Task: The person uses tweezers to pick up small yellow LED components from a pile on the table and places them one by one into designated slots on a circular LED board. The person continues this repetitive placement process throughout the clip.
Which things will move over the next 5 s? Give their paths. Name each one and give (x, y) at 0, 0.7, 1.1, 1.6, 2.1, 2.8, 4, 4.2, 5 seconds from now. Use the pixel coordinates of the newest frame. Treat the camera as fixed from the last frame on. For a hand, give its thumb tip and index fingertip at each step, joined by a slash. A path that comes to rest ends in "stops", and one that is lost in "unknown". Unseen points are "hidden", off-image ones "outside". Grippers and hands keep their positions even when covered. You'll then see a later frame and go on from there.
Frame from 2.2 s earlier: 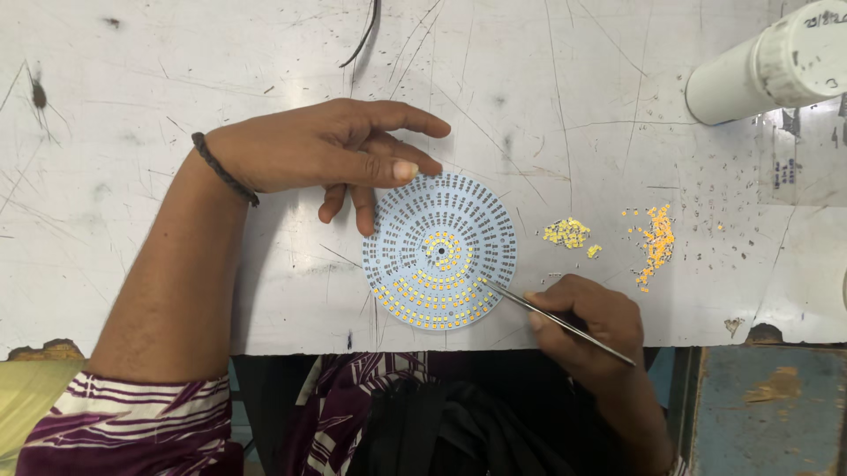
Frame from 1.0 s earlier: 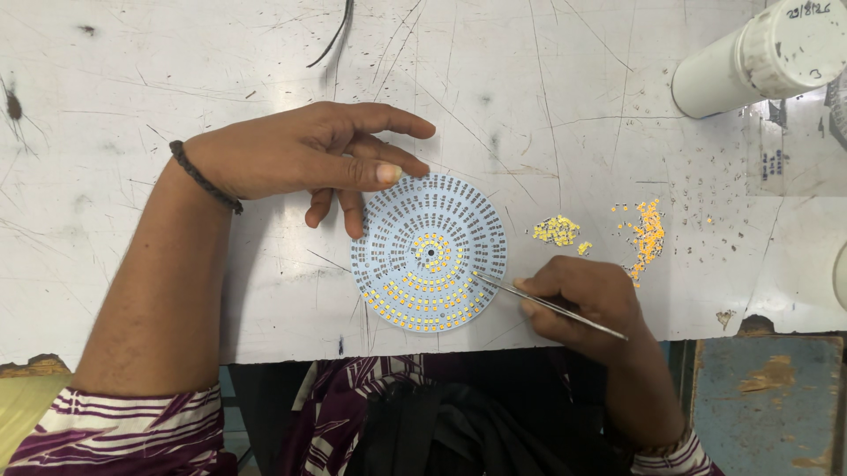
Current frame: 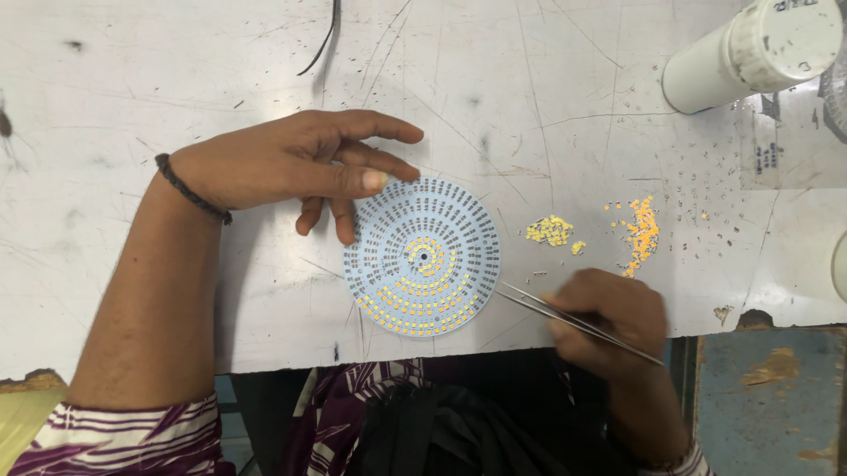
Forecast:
metal tweezers: (580, 325) (634, 292) (596, 319) (586, 316) (579, 315) (552, 303) (591, 283) (590, 287) (552, 269)
right hand: (549, 315)/(554, 297) (616, 270)/(624, 261) (567, 305)/(574, 289) (559, 306)/(565, 285) (557, 307)/(562, 289) (525, 310)/(525, 291) (567, 278)/(572, 259) (564, 285)/(568, 265) (529, 280)/(523, 261)

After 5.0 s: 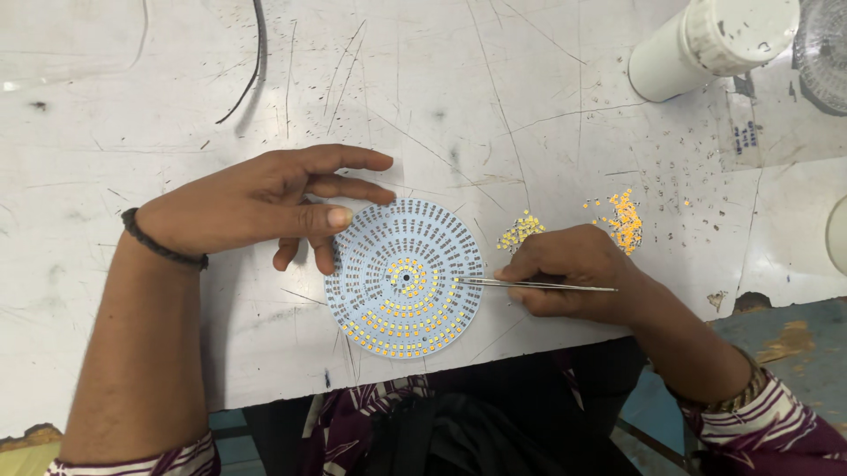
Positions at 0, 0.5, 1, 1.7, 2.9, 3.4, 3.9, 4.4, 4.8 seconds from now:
metal tweezers: (539, 284) (538, 287) (580, 272) (573, 274) (586, 266) (583, 267) (552, 271) (535, 278) (562, 272)
left hand: (346, 218)/(382, 165) (347, 216)/(382, 163) (348, 223)/(391, 163) (350, 222)/(390, 165) (357, 228)/(397, 175) (355, 228)/(395, 172) (350, 233)/(389, 172) (345, 238)/(387, 178) (345, 238)/(385, 177)
right hand: (518, 298)/(509, 280) (517, 298)/(507, 282) (556, 272)/(558, 256) (551, 278)/(548, 261) (559, 272)/(558, 255) (555, 274)/(552, 254) (532, 286)/(523, 270) (507, 291)/(502, 274) (532, 280)/(529, 261)

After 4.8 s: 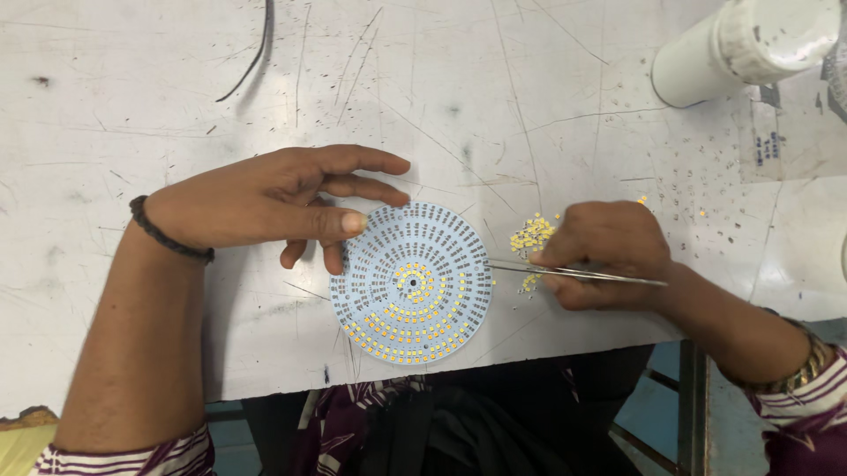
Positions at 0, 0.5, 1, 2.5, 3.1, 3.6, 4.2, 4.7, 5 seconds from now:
metal tweezers: (577, 272) (582, 299) (585, 305) (807, 266) (752, 213) (743, 249) (556, 347) stops
left hand: (358, 226)/(399, 165) (363, 222)/(408, 165) (364, 219)/(408, 163) (370, 218)/(400, 168) (389, 213)/(396, 156) (506, 251)/(507, 165) (391, 155)/(408, 131) (401, 174)/(419, 145) (397, 176)/(417, 145)
right hand: (544, 279)/(543, 260) (555, 299)/(558, 285) (556, 310)/(559, 294) (828, 280)/(793, 281) (775, 227)/(753, 236) (769, 251)/(746, 271) (533, 341)/(534, 324) stops

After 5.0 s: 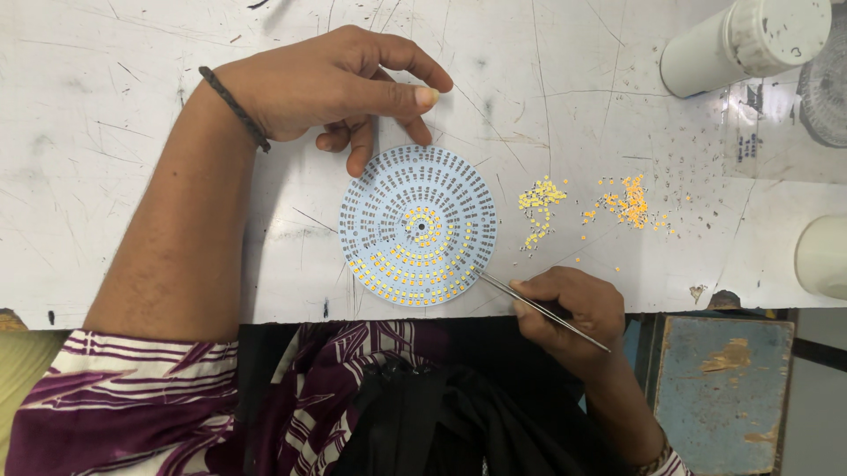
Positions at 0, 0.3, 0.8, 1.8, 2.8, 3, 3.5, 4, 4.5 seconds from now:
metal tweezers: (543, 309) (579, 334) (635, 329) (518, 355) (644, 312) (634, 306) (622, 303) (513, 321) (511, 327)
tiny orange LED chip: (577, 258) (577, 258) (600, 261) (473, 291) hidden hidden hidden hidden hidden
tiny orange LED chip: (584, 237) (584, 237) (584, 237) (584, 237) (584, 237) (584, 237) (587, 238) (454, 262) (457, 268)
left hand: (426, 106)/(441, 86) (420, 104)/(441, 89) (399, 90)/(425, 84) (411, 114)/(440, 97) (403, 98)/(435, 87) (387, 96)/(413, 87) (390, 97)/(413, 87) (413, 106)/(436, 88) (420, 106)/(441, 86)
right hand: (521, 303)/(524, 288) (559, 319)/(567, 303) (617, 310)/(628, 301) (501, 335)/(510, 327) (628, 290)/(635, 279) (616, 287)/(630, 277) (606, 287)/(619, 274) (493, 306)/(502, 297) (486, 308)/(498, 296)

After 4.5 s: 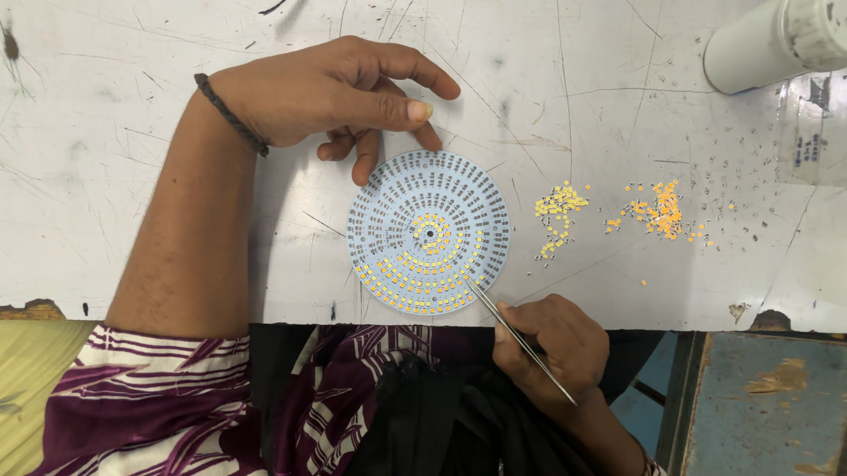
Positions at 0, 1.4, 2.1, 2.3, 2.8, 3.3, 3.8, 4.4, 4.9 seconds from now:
metal tweezers: (523, 342) (567, 335) (499, 321) (499, 319) (538, 336) (584, 352) (653, 300) (640, 299) (627, 295)
left hand: (420, 117)/(449, 92) (403, 116)/(433, 97) (411, 114)/(441, 90) (412, 112)/(439, 89) (415, 113)/(445, 88) (414, 130)/(455, 108) (413, 122)/(438, 109) (418, 123)/(437, 111) (418, 125)/(450, 108)
right hand: (498, 320)/(510, 309) (544, 323)/(556, 308) (478, 305)/(487, 289) (477, 302)/(487, 287) (513, 317)/(522, 297) (564, 338)/(571, 318) (637, 281)/(649, 274) (618, 278)/(631, 268) (612, 286)/(623, 268)

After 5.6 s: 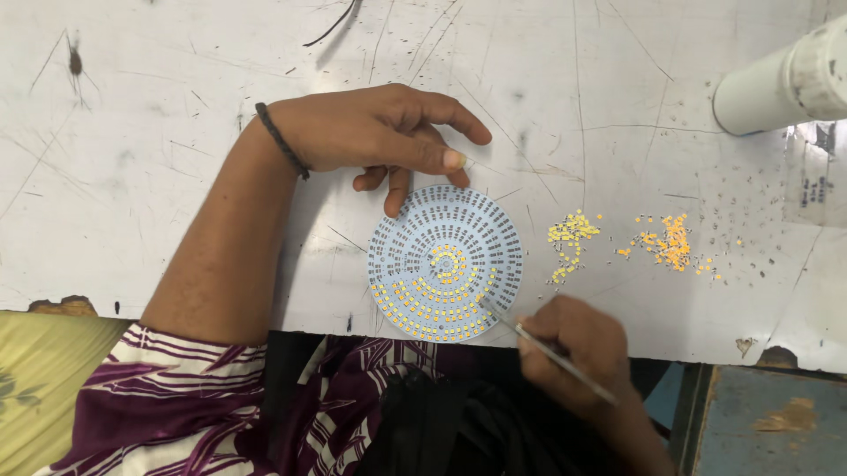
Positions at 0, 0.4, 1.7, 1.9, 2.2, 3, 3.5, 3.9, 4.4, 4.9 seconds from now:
metal tweezers: (548, 352) (537, 350) (648, 314) (637, 304) (639, 303) (636, 305) (551, 338) (541, 331) (670, 282) (653, 278)
right hand: (521, 338)/(527, 326) (512, 337)/(523, 323) (630, 297)/(638, 287) (617, 290)/(627, 279) (620, 289)/(632, 279) (615, 293)/(624, 276) (525, 328)/(533, 312) (514, 324)/(523, 305) (645, 264)/(650, 256) (631, 265)/(641, 250)

